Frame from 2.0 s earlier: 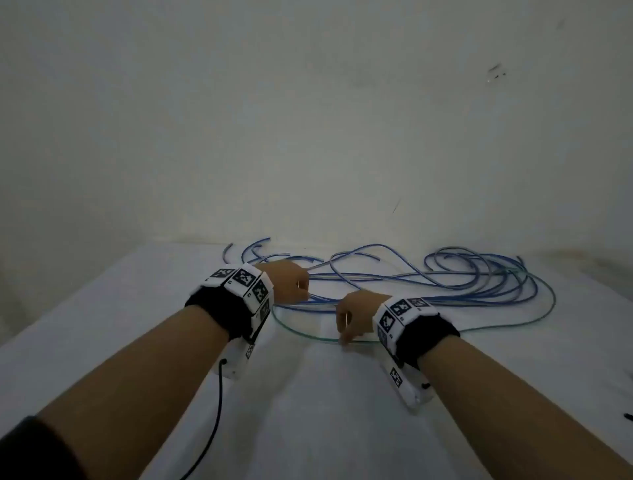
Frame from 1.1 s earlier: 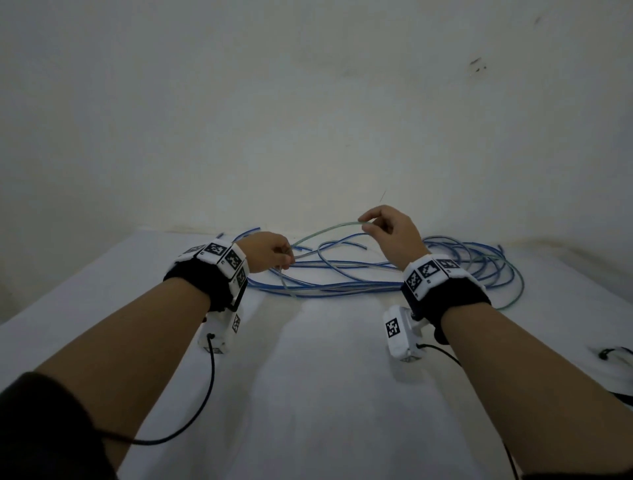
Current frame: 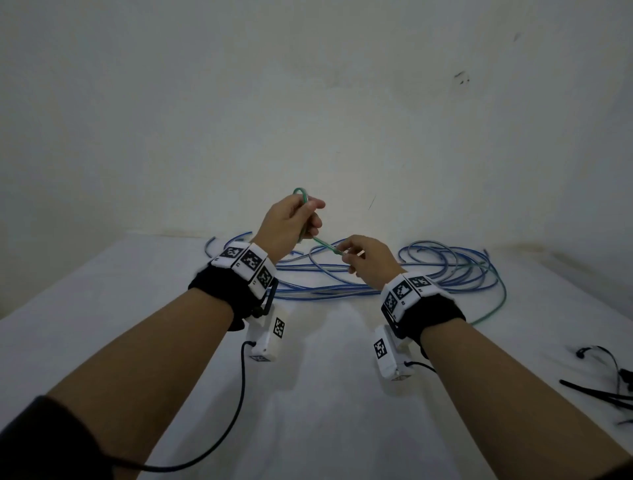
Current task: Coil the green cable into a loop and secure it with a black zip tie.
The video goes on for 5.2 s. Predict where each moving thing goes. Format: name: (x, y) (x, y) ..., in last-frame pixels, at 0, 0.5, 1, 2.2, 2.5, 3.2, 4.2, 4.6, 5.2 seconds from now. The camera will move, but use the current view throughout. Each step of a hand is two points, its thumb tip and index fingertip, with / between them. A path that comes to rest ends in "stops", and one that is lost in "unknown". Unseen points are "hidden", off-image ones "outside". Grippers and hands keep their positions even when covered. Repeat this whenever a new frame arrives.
green cable: (316, 238) (313, 248) (306, 246) (293, 227) (295, 229) (289, 209) (302, 249) (299, 247) (298, 258)
left hand: (309, 201)/(321, 206) (310, 225)/(311, 242) (298, 232)/(305, 257) (273, 208)/(286, 227) (275, 203)/(277, 223) (273, 196)/(284, 205) (298, 235)/(300, 249) (295, 232)/(295, 250) (295, 227)/(302, 254)
right hand: (346, 254)/(338, 251) (321, 258)/(315, 255) (320, 237)/(315, 238) (339, 239)/(330, 240) (354, 242)/(352, 248) (352, 264)/(336, 258) (317, 250)/(317, 255) (324, 248)/(320, 251) (313, 232)/(314, 236)

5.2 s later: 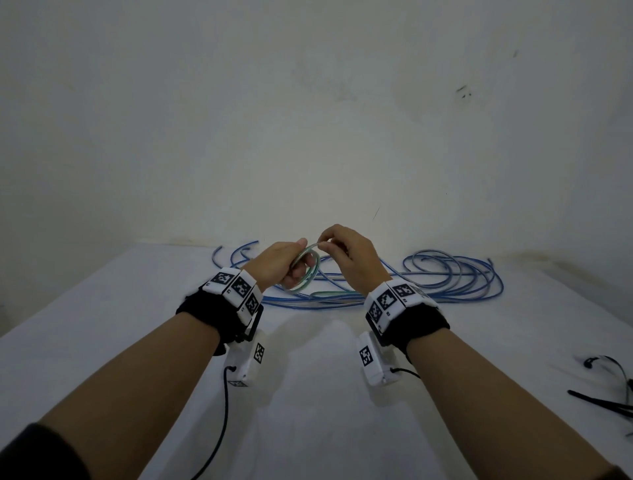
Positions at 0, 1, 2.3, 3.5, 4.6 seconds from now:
green cable: (307, 267) (300, 249) (294, 232) (303, 266) (297, 243)
left hand: (304, 237)/(311, 263) (291, 216)/(286, 240) (293, 208)/(300, 218) (305, 235)/(301, 255) (280, 218)/(294, 228)
right hand: (322, 242)/(322, 246) (357, 236)/(352, 249) (336, 282)/(318, 266) (345, 253)/(344, 255) (334, 283)/(317, 272)

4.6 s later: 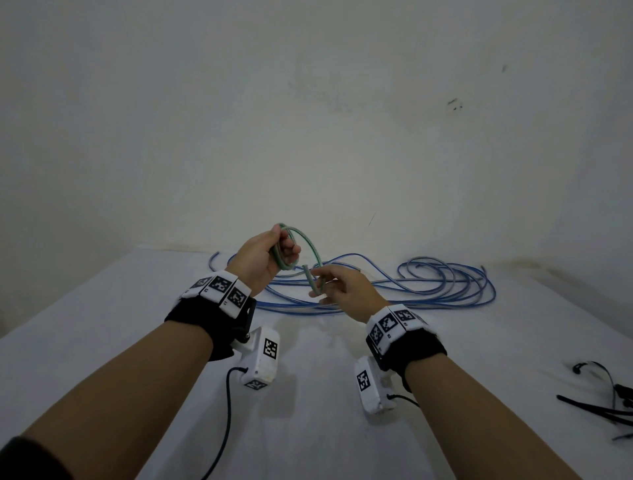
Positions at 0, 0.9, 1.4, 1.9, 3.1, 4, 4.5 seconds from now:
green cable: (292, 249) (325, 273) (367, 287) (464, 303) (538, 330) (385, 284) (330, 286)
black zip tie: hidden hidden hidden hidden (603, 394) (411, 269) (346, 247)
left hand: (276, 225)/(289, 235) (324, 242)/(323, 263) (376, 243)/(375, 271) (465, 271)/(468, 290) (531, 293)/(536, 313) (378, 254)/(381, 274) (324, 253)/(323, 271)
right hand: (329, 289)/(312, 278) (333, 249)/(325, 238) (378, 256)/(372, 256) (474, 273)/(470, 271) (625, 394)/(615, 392) (411, 271)/(410, 273) (342, 254)/(339, 255)

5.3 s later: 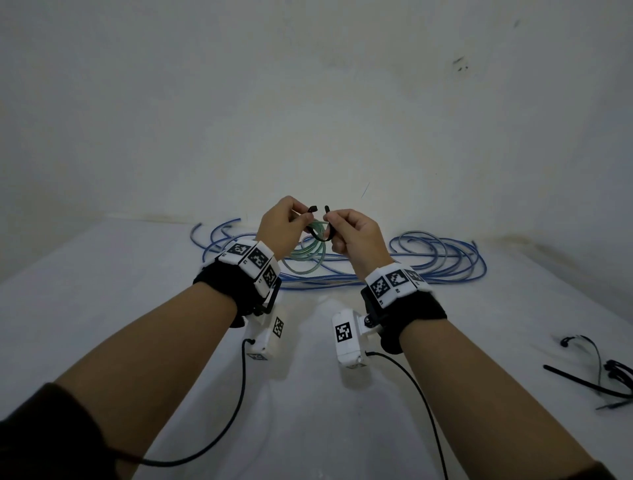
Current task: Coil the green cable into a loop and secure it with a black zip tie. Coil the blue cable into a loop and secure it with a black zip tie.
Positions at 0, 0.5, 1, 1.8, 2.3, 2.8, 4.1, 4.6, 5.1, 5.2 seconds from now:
green cable: (305, 251) (302, 256) (302, 261) (307, 274) (318, 277) (298, 250) (91, 251) (95, 270) stops
black zip tie: (322, 236) (318, 236) (319, 238) (331, 230) (342, 235) (302, 203) (116, 219) (121, 240) stops
left hand: (310, 212)/(307, 213) (309, 216)/(308, 219) (310, 228)/(310, 232) (315, 234)/(323, 240) (326, 240)/(328, 246) (300, 219)/(297, 219) (81, 239)/(80, 237) (94, 247)/(94, 247) (222, 228)/(223, 230) (245, 237)/(245, 240)
right hand: (329, 217)/(326, 222) (322, 223)/(321, 231) (323, 223)/(319, 223) (336, 222)/(334, 226) (344, 229)/(344, 232) (322, 224)/(316, 230) (114, 245)/(117, 245) (123, 256)/(132, 259) (258, 265)/(260, 260) (281, 276)/(279, 268)

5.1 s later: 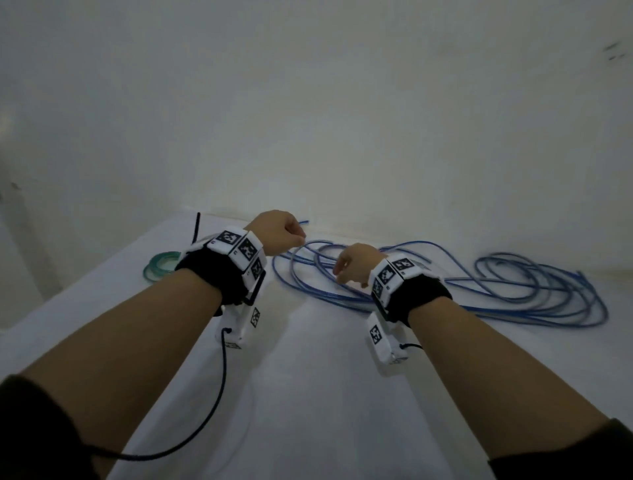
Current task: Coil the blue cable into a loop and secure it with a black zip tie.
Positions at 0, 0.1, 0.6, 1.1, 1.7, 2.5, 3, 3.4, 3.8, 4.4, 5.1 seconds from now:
blue cable: hidden hidden (384, 277) (413, 239) (430, 194) (394, 233) (409, 262) (393, 251) (385, 247) (379, 223) (372, 211)
left hand: (304, 238)/(302, 239) (327, 251)/(326, 252) (361, 286)/(357, 281) (401, 239)/(402, 243) (380, 223)/(401, 235) (395, 235)/(399, 242) (406, 253)/(392, 277) (388, 225)/(390, 264) (377, 218)/(381, 251) (366, 202)/(377, 223) (384, 209)/(392, 222)
right hand: (336, 281)/(336, 274) (361, 297)/(356, 285) (409, 282)/(406, 284) (426, 244)/(416, 230) (478, 238)/(474, 233) (412, 270)/(408, 266) (427, 240)/(428, 244) (417, 243)/(423, 238) (405, 242)/(396, 240) (445, 250)/(442, 246) (396, 257)/(381, 269)

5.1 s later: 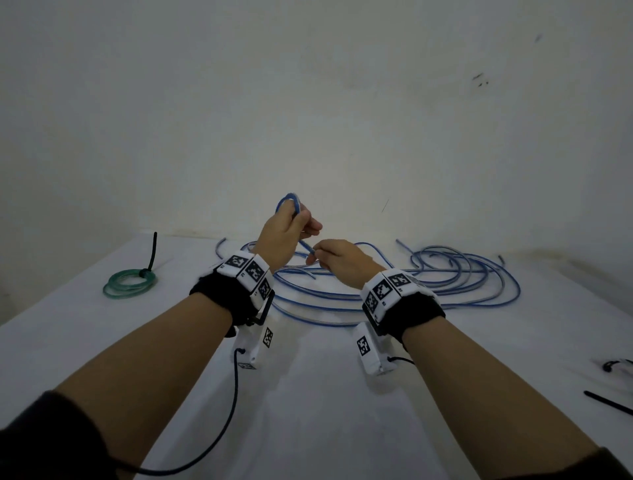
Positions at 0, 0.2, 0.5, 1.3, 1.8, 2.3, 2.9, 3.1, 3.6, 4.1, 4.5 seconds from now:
blue cable: (294, 213) (296, 220) (289, 227) (304, 243) (303, 238) (301, 233) (266, 196) (252, 201) (272, 212) (244, 205) (243, 208)
left hand: (302, 210)/(309, 220) (308, 218)/(307, 229) (296, 222)/(294, 236) (297, 225)/(301, 250) (293, 211)/(285, 235) (287, 208)/(274, 229) (241, 176)/(246, 193) (230, 181)/(233, 196) (250, 182)/(262, 203) (224, 174)/(234, 188) (269, 204)/(269, 217)
right hand: (318, 249)/(309, 260) (319, 261)/(315, 259) (332, 247)/(338, 247) (317, 247)/(318, 242) (339, 233)/(333, 233) (360, 217)/(355, 220) (317, 224)/(323, 220) (332, 221)/(336, 221) (327, 229)/(329, 235) (316, 249)/(315, 251) (307, 257)/(294, 257)

